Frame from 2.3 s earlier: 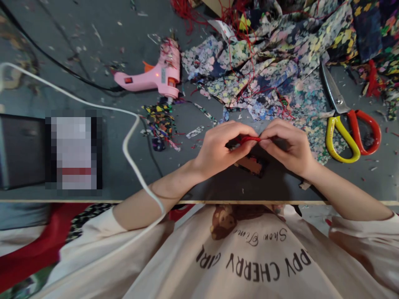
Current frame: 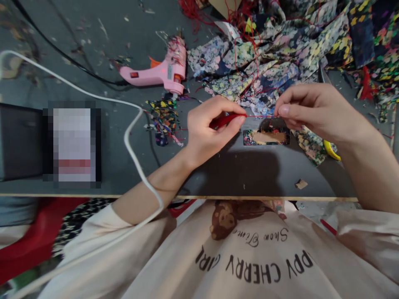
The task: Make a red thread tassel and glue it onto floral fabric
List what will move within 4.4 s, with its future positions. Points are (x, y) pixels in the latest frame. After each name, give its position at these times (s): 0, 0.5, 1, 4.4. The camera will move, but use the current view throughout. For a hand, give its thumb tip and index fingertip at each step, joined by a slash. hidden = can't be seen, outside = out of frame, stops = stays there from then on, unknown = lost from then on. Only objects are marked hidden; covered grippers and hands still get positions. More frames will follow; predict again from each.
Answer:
red thread tassel: (226, 120) (227, 140) (235, 140) hidden
left hand: (244, 113)/(243, 116) (234, 134)/(238, 134) (238, 136)/(241, 135) unknown
right hand: (273, 109)/(272, 116) (268, 137)/(261, 141) (271, 138)/(257, 138) (268, 134)/(260, 138)

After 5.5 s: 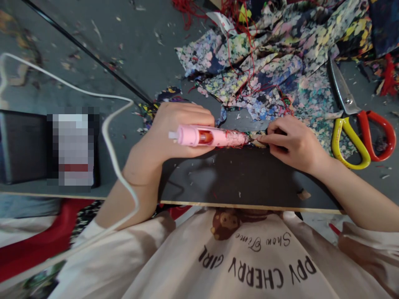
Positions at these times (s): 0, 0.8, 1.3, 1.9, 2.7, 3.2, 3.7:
pink hot glue gun: (211, 137) (210, 136) (208, 138) (206, 138) (206, 137) (204, 138) (202, 138)
left hand: (221, 138)/(201, 142) (221, 136)/(195, 140) (222, 140)/(197, 143) (220, 138)/(195, 142) (218, 138)/(195, 142) (217, 137)/(188, 141) (215, 136)/(188, 142)

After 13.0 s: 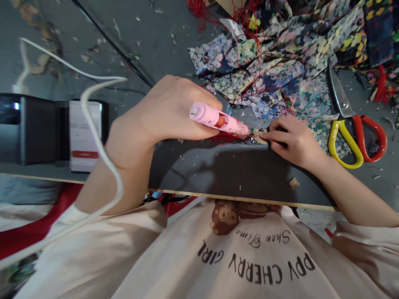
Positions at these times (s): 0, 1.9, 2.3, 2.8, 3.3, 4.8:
pink hot glue gun: (221, 122) (213, 124) (210, 122) (206, 119) (195, 117) (199, 112)
red thread tassel: (223, 139) (223, 139) (223, 139) (223, 139) (223, 139) (263, 153)
cardboard strip wrapped in floral fabric: (262, 137) (262, 137) (262, 137) (262, 137) (262, 137) (276, 124)
left hand: (222, 124)/(195, 121) (214, 126)/(188, 125) (212, 125)/(188, 126) (211, 122)/(189, 126) (210, 117)/(199, 121) (206, 110)/(202, 105)
right hand: (272, 135)/(258, 138) (272, 135)/(257, 137) (272, 135)/(258, 138) (271, 135)/(257, 138) (277, 131)/(265, 130) (283, 107)/(284, 109)

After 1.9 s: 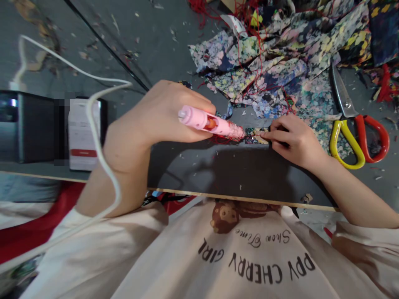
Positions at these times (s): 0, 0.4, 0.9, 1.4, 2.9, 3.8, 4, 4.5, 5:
pink hot glue gun: (213, 124) (210, 121) (206, 119) (194, 116) (198, 111) stops
red thread tassel: (222, 140) (222, 140) (222, 140) (222, 140) (264, 154) hidden hidden (268, 154) (264, 151)
cardboard strip wrapped in floral fabric: (262, 136) (262, 136) (262, 136) (262, 136) (277, 124) (274, 120) (274, 120) (279, 123) (275, 122)
left hand: (214, 126)/(188, 124) (212, 125)/(188, 126) (210, 122)/(188, 125) (210, 116)/(198, 121) (206, 109)/(202, 105) stops
right hand: (272, 135)/(257, 137) (272, 135)/(258, 137) (272, 135)/(258, 138) (278, 131)/(266, 130) (285, 107)/(285, 109) (242, 141)/(241, 149) (234, 167)/(236, 172) (285, 113)/(298, 108) (279, 126)/(290, 138)

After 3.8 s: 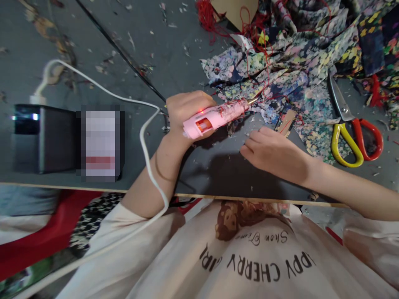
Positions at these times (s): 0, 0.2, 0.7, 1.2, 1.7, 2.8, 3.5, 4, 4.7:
pink hot glue gun: (214, 118) (214, 118) (216, 118) (215, 118) (213, 120) hidden (215, 130) (214, 130) hidden
red thread tassel: hidden hidden (274, 156) (273, 153) (272, 154) (271, 140) (288, 148) (285, 142) (277, 143)
cardboard strip wrapped in floral fabric: (286, 124) (286, 124) (284, 127) (287, 128) (303, 108) (293, 104) (299, 106) (295, 103) (286, 102)
right hand: (253, 145)/(251, 152) (248, 169)/(248, 174) (289, 118)/(300, 113) (288, 131)/(297, 141) (308, 102)/(300, 110) (288, 112)/(286, 106) (290, 107)/(285, 101) (294, 107)/(285, 106) (280, 118)/(280, 116)

